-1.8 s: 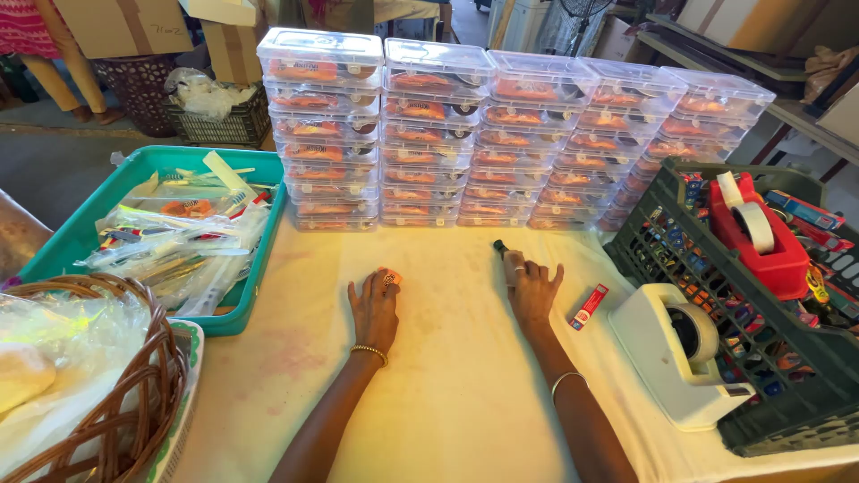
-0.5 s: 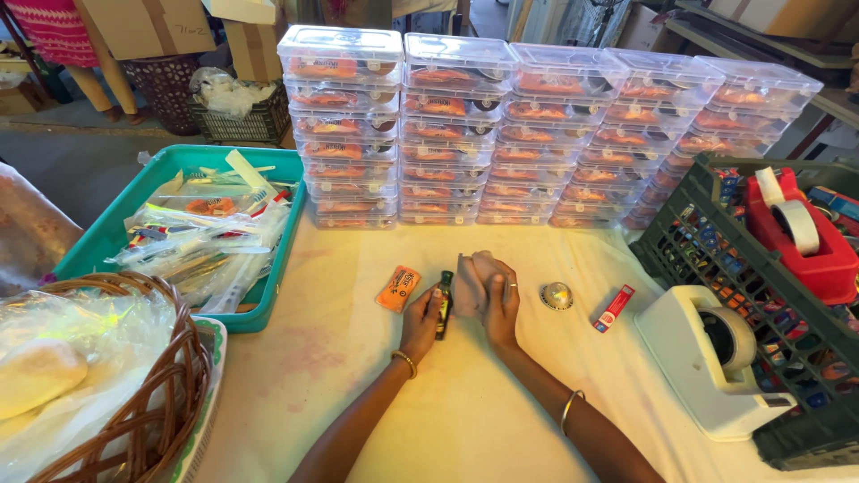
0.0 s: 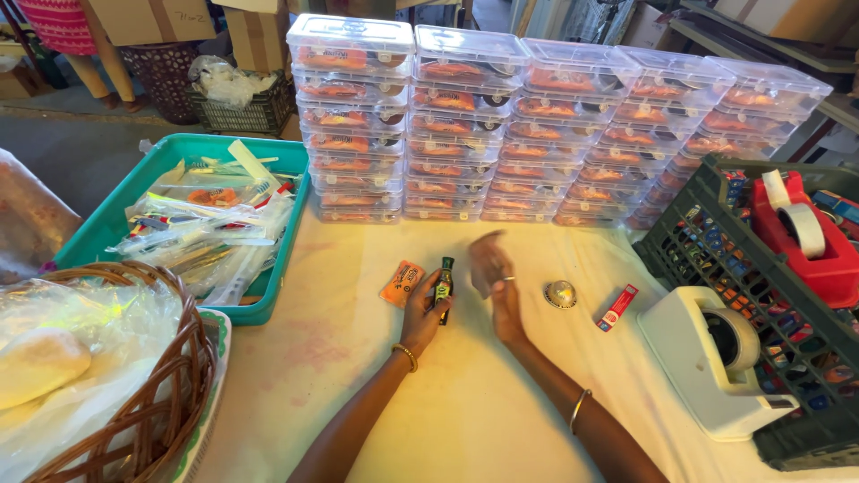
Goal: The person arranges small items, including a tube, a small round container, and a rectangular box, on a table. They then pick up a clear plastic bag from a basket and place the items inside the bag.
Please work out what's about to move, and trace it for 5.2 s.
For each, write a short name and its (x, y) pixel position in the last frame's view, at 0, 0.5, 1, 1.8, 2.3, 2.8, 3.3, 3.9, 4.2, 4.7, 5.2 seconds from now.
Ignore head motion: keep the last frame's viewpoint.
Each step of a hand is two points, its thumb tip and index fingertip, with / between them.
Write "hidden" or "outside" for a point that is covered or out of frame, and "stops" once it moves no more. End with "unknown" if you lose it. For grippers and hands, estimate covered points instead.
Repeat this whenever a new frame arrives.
small dark green bottle: (443, 293) (448, 296) (443, 291) (456, 305) (435, 295) (417, 286) (419, 286) (443, 308) (439, 319) (442, 309) (444, 303)
folded brown cloth: (486, 262) (458, 267) (463, 286) (479, 279) (476, 311) (486, 306) (485, 304) (493, 270) (456, 278) (458, 302) (459, 304)
left hand: (451, 300)/(441, 271) (457, 307)/(450, 280) (457, 306)/(443, 277) (463, 315)/(460, 284) (454, 295)/(439, 275) (434, 282)/(420, 269) (434, 281)/(422, 269) (455, 308)/(441, 285) (448, 311)/(453, 297) (454, 317)/(444, 290) (445, 311)/(448, 291)
right hand: (504, 271)/(511, 243) (464, 288)/(488, 252) (468, 288)/(463, 265) (480, 290)/(487, 245) (484, 348)/(485, 333) (491, 295)/(493, 292) (496, 288)/(505, 279) (491, 277)/(499, 278) (455, 314)/(447, 291) (463, 291)/(462, 291) (465, 301)/(464, 294)

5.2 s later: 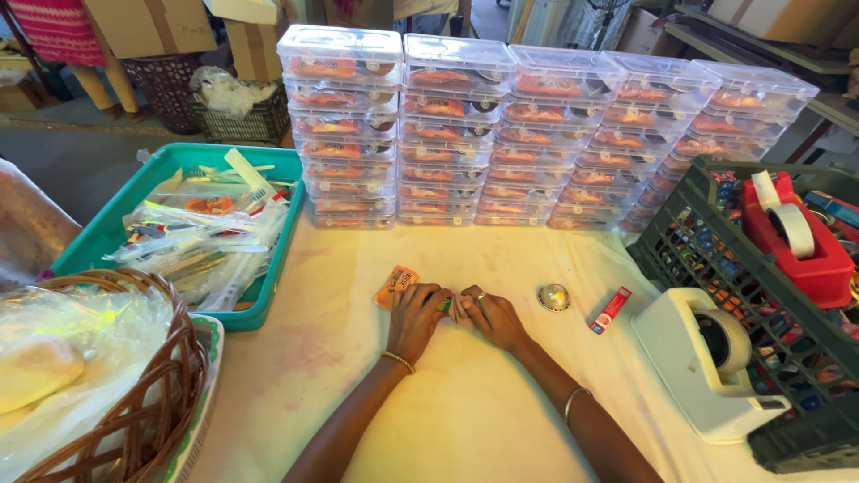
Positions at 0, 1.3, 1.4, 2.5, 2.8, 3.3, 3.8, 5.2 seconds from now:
small dark green bottle: (444, 306) (446, 308) (443, 309) (449, 307) (436, 274) (443, 281) (441, 284) (445, 303)
folded brown cloth: (459, 307) (463, 309) (459, 306) (460, 280) (432, 291) (443, 288) (436, 289) (447, 289)
left hand: (446, 314)/(448, 294) (443, 317)/(452, 293) (443, 318)/(446, 297) (436, 290)/(455, 287) (415, 283)/(439, 279) (437, 310)/(443, 288) (436, 305)/(439, 283) (426, 291)/(441, 291)
right hand: (465, 304)/(465, 297) (462, 316)/(467, 297) (460, 313)/(457, 298) (467, 290)/(461, 266) (439, 321)/(426, 294) (446, 316)/(435, 292) stops

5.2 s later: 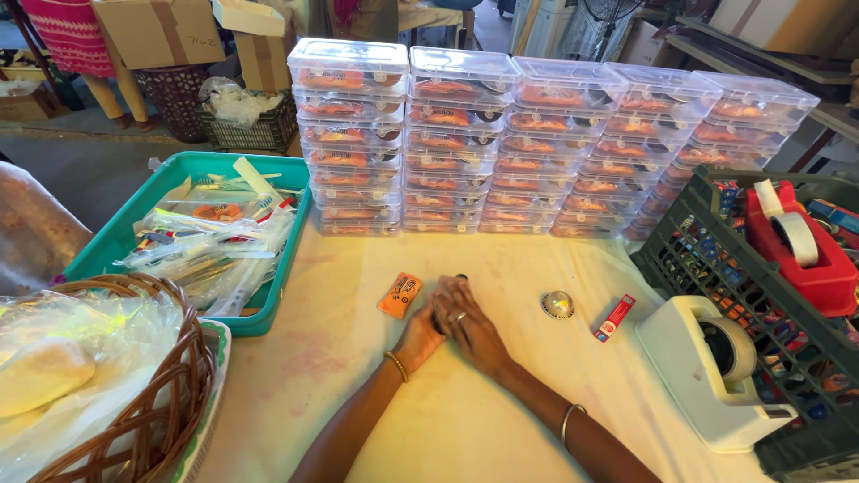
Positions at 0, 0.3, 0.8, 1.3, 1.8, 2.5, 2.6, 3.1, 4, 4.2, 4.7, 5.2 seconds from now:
small dark green bottle: (447, 307) (450, 293) (437, 296) (445, 302) (443, 316) (460, 312) (448, 327) (441, 321) (420, 297) (419, 305) stops
folded brown cloth: (448, 294) (436, 300) (439, 296) (445, 294) (451, 292) (465, 288) (443, 301) (438, 305) (439, 313) (443, 312) (437, 312) (434, 311)
left hand: (428, 295)/(443, 296) (423, 292)/(441, 293) (428, 301)/(435, 287) (430, 297)/(444, 286) (437, 300)/(447, 290) (423, 294)/(463, 302) (414, 290)/(459, 299) (424, 295)/(442, 295) (431, 305)/(418, 285) (437, 309)/(422, 291) (427, 300)/(421, 297) (431, 307)/(427, 297)
right hand: (452, 318)/(441, 292) (441, 319)/(432, 291) (450, 327)/(432, 301) (465, 323)/(440, 300) (468, 312)/(452, 288) (473, 304)/(463, 286) (455, 322)/(439, 306) (447, 318)/(443, 306) (440, 329)/(443, 296) (451, 321)/(437, 295) (442, 323)/(435, 298) (427, 321)/(439, 294)

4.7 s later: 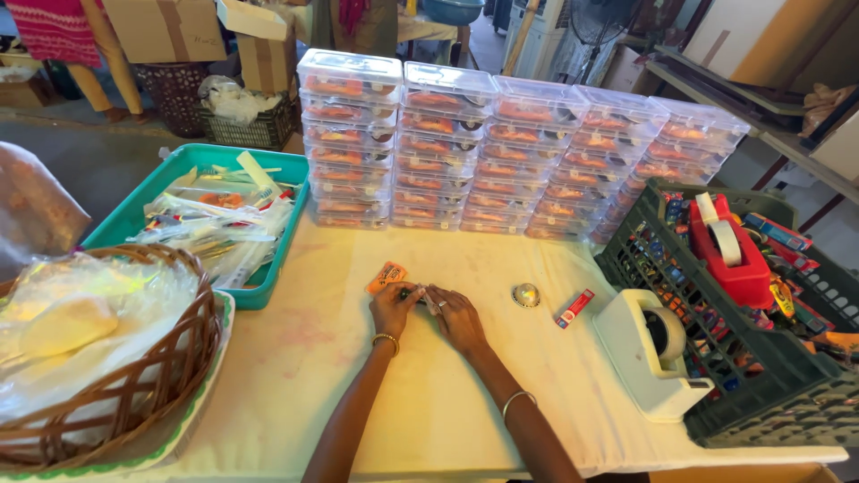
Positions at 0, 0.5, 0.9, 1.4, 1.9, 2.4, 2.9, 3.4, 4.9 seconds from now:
small dark green bottle: (411, 295) (413, 293) (411, 297) (429, 302) (434, 310) (433, 303) (427, 295) (400, 288) (450, 319)
folded brown cloth: (429, 301) (427, 299) (433, 315) (447, 311) (451, 312) (454, 310) (449, 306) (455, 298) (458, 310)
left hand: (420, 290)/(415, 287) (424, 297)/(421, 287) (420, 301)/(419, 291) (428, 307)/(427, 296) (432, 303)/(425, 309) (430, 300)/(424, 292) (415, 289)/(413, 282) (401, 285)/(413, 288) (435, 319)/(443, 307)
right hand: (434, 311)/(428, 287) (420, 308)/(432, 283) (422, 311)/(425, 317) (445, 302)/(443, 306) (450, 309)/(454, 297) (462, 292)/(457, 297) (450, 296)/(457, 295) (470, 292)/(466, 290) (456, 300)/(461, 316)

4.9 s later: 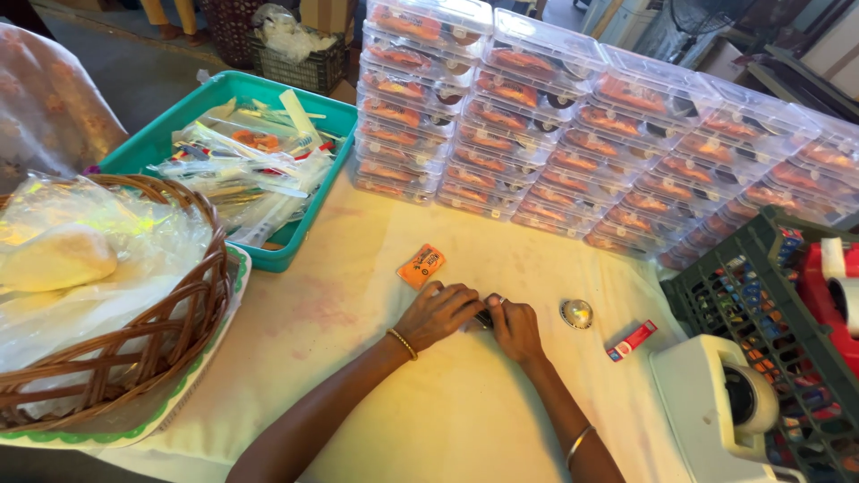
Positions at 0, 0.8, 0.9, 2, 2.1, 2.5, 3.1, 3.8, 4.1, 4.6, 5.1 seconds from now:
small dark green bottle: (482, 317) (480, 301) (473, 294) (459, 312) (456, 307) (454, 311) (473, 290) (462, 289) (467, 291) (469, 287) (476, 297)
folded brown cloth: (491, 307) (495, 310) (492, 308) (479, 280) (481, 282) (466, 305) (506, 287) (476, 299) (481, 298) (489, 293) (487, 295)
left hand: (466, 314)/(478, 303) (475, 310)/(471, 279) (472, 302)/(470, 282) (462, 287)/(462, 313) (453, 281)/(460, 301) (462, 284)/(457, 301) (449, 282)/(455, 282) (452, 281)/(448, 272) (458, 293)/(454, 282) (447, 285)/(457, 270) (474, 303)/(464, 290)
right hand: (492, 297)/(493, 315) (509, 290)/(488, 299) (497, 292)/(495, 292) (479, 309)/(480, 278) (477, 309)/(478, 279) (457, 325)/(465, 293) (491, 309)/(497, 284) (472, 313)/(478, 279) (476, 313)/(482, 279) (493, 311)/(495, 283) (486, 314)/(490, 282)

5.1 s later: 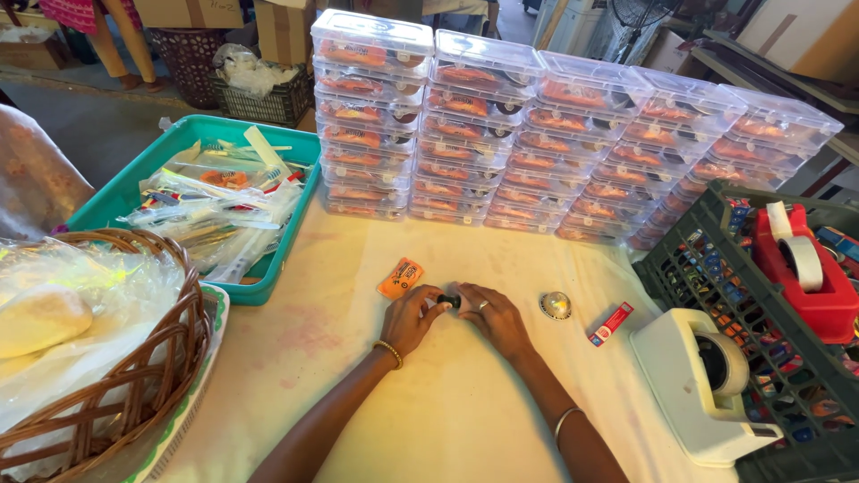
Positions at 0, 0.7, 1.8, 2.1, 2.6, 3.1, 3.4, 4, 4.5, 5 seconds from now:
small dark green bottle: (450, 301) (455, 299) (469, 297) (467, 293) (415, 278) stops
folded brown cloth: (459, 297) (462, 297) (486, 286) (486, 277) (562, 291) (471, 281) (446, 293) (467, 292) (453, 283) (468, 294)
small round shiny container: (556, 305) (556, 305) (556, 305) (556, 305) (571, 292) (462, 298) (436, 311) (460, 301) (446, 307) (457, 306)
left hand: (448, 306)/(438, 295) (442, 296)/(430, 296) (438, 297)/(439, 298) (439, 296)/(437, 293) (409, 294)/(399, 281) (451, 307)/(446, 282) (431, 296)/(439, 283) (452, 316)/(458, 285) (445, 306)/(456, 300) (458, 321)/(456, 283)
right hand: (461, 315)/(460, 284) (462, 318)/(464, 282) (498, 290)/(498, 280) (493, 294)/(499, 275) (550, 294)/(572, 287) (466, 311)/(475, 280) (443, 344)/(438, 304) (472, 306)/(472, 279) (457, 318)/(453, 291) (466, 290)/(462, 279)

